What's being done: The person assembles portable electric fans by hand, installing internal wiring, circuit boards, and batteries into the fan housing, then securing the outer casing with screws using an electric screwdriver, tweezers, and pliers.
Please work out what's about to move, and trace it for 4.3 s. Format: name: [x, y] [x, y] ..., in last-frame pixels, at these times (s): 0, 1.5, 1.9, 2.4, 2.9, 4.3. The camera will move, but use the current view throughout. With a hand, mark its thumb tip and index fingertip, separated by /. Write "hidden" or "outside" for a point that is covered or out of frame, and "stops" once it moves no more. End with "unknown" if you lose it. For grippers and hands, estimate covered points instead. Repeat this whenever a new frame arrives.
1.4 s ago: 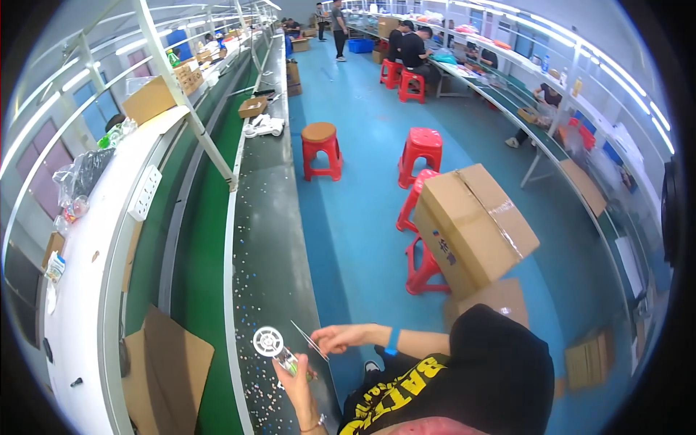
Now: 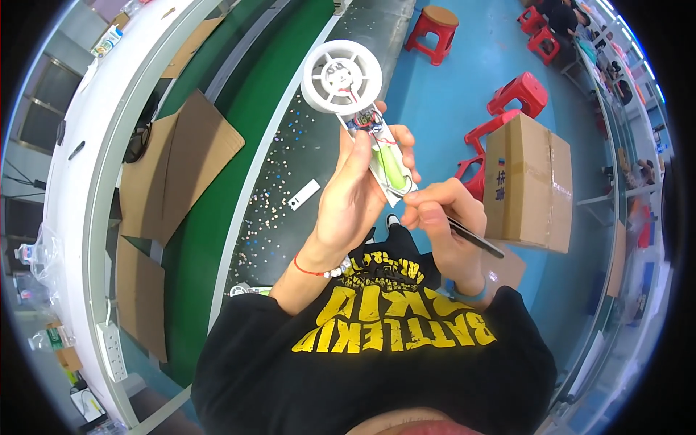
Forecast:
white handheld fan with green battery: [362, 122] [395, 169] [378, 160] [377, 154] [414, 173] [386, 162]
metal tweezers: [455, 226] [466, 196] [468, 228] [460, 231] [458, 218] [460, 217]
left hand: [350, 131]/[386, 105] [402, 191]/[414, 184] [389, 173]/[399, 155] [389, 170]/[399, 155] [406, 187]/[422, 182] [391, 231]/[399, 158]
right hand: [427, 203]/[415, 198] [427, 216]/[434, 202] [431, 233]/[439, 228] [424, 236]/[431, 226] [419, 243]/[425, 227] [425, 229]/[431, 218]

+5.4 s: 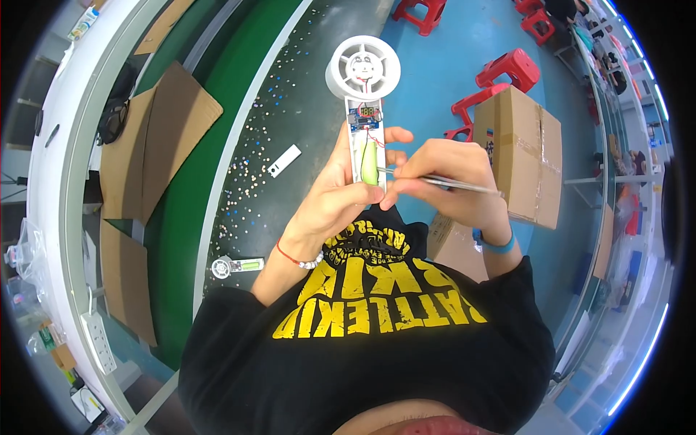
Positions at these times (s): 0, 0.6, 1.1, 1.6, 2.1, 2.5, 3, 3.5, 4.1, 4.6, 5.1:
white handheld fan with green battery: [364, 115] [349, 113] [352, 123] [374, 145] [381, 143] [381, 132] [384, 132] [383, 132] [378, 130] [390, 134] [388, 130]
metal tweezers: [444, 182] [453, 198] [477, 182] [434, 165] [493, 158] [457, 194] [449, 194] [451, 191] [439, 172] [458, 164] [449, 168]
left hand: [384, 193]/[375, 104] [383, 188]/[362, 93] [350, 142]/[376, 109] [368, 153]/[376, 130] [385, 155]/[397, 150] [399, 175]/[395, 141] [403, 180]/[401, 140] [402, 179]/[395, 142] [395, 178]/[392, 142] [411, 184]/[406, 140] [415, 185]/[405, 120]
right hand: [400, 195]/[406, 181] [408, 198]/[420, 182] [461, 172]/[441, 141] [388, 157]/[393, 135] [538, 163]/[468, 123] [428, 203]/[440, 176] [423, 196]/[433, 177] [431, 189]/[438, 171] [430, 181]/[433, 167] [442, 171]/[447, 157] [427, 174]/[444, 162]

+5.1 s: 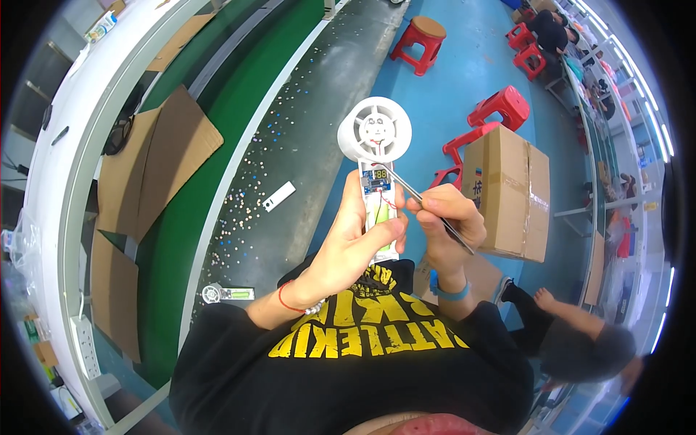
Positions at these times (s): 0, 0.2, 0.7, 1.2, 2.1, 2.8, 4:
white handheld fan with green battery: [376, 175] [373, 177] [377, 180] [340, 181] [222, 264] [228, 375] [238, 393]
metal tweezers: [430, 209] [422, 204] [431, 175] [426, 169] [239, 246] [221, 322] [228, 366]
white plastic handle cover: [278, 197] [278, 197] [278, 197] [278, 197] [278, 197] [278, 197] [235, 245]
left hand: [399, 224]/[392, 166] [395, 224]/[386, 171] [394, 226]/[389, 185] [358, 200]/[360, 176] [246, 264]/[224, 251] [227, 382]/[231, 367] [235, 407]/[230, 382]
right hand: [410, 215]/[425, 204] [411, 212]/[419, 199] [427, 159]/[422, 168] [425, 163]/[421, 158] [231, 197]/[241, 205] [208, 286]/[206, 281] [243, 254]/[239, 240]

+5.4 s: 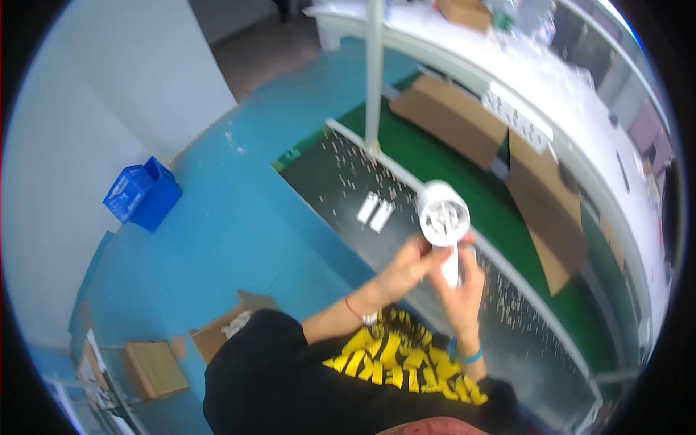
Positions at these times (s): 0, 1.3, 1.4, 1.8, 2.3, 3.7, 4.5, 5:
white handheld fan with green battery: [446, 234] [455, 234] [447, 237] [448, 241] [446, 239] [342, 108] [434, 277] [411, 239]
white plastic handle cover: [450, 264] [447, 267] [441, 271] [445, 275] [445, 271] [362, 137] [434, 290] [409, 249]
left hand: [450, 249]/[464, 235] [451, 266]/[468, 249] [450, 259]/[435, 188] [444, 258]/[439, 200] [448, 251]/[405, 175] [329, 214]/[309, 186] [424, 268]/[413, 248] [402, 228]/[400, 224]
right hand: [431, 269]/[445, 247] [433, 288]/[452, 267] [432, 286]/[454, 265] [431, 291]/[456, 269] [429, 285]/[451, 256] [363, 142]/[354, 141] [437, 287]/[422, 298] [408, 253]/[404, 256]

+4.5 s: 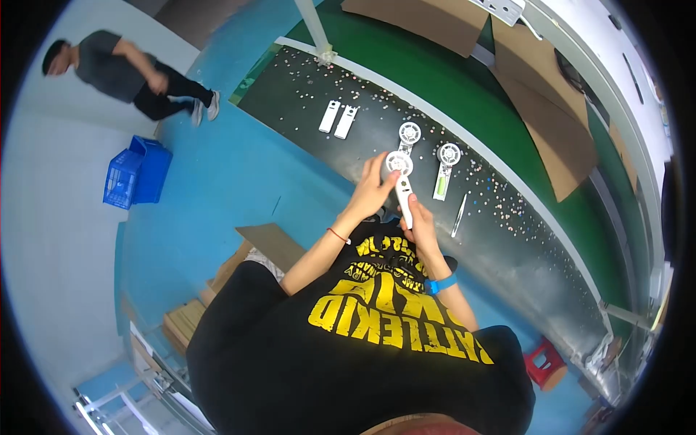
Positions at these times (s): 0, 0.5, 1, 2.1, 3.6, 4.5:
white handheld fan with green battery: [402, 185] [380, 141] stops
metal tweezers: [459, 215] [459, 215] [459, 215] hidden [467, 220] [457, 162]
white plastic handle cover: [406, 200] [381, 153] stops
white handheld fan with blue battery: [407, 144] [407, 144] [407, 144] hidden [359, 140] [346, 113]
left hand: [395, 175]/[381, 153] [359, 135]/[357, 130] [246, 133]/[257, 146] [96, 258]/[92, 218] [356, 124]/[367, 125] [314, 83]/[325, 102]
right hand: [412, 195]/[398, 209] [383, 157]/[382, 160] [355, 150]/[357, 134] [326, 170]/[331, 155] [459, 222]/[469, 221] [419, 175]/[397, 139]

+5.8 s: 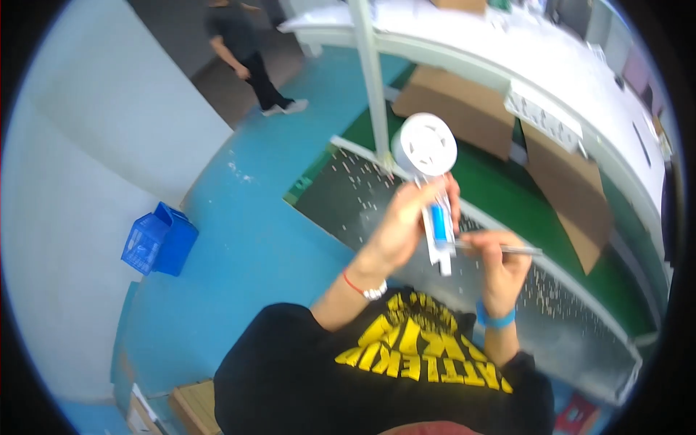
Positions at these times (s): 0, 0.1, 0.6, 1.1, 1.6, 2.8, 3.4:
metal tweezers: [495, 249] [488, 244] [496, 243] [498, 256] [501, 260] [484, 251] [476, 236]
white handheld fan with blue battery: [433, 191] [420, 175] [426, 161] [418, 160] [427, 162] [439, 203] [448, 224]
left hand: [440, 181]/[454, 193] [421, 158]/[441, 171] [442, 194]/[446, 142] [429, 204]/[444, 140] [434, 208]/[451, 142] [431, 234]/[463, 200] [438, 253]/[471, 230]
right hand: [487, 241]/[474, 244] [480, 239]/[469, 235] [495, 245]/[481, 234] [501, 255]/[489, 243] [478, 263]/[484, 244] [464, 261]/[461, 254] [458, 256]/[454, 256]

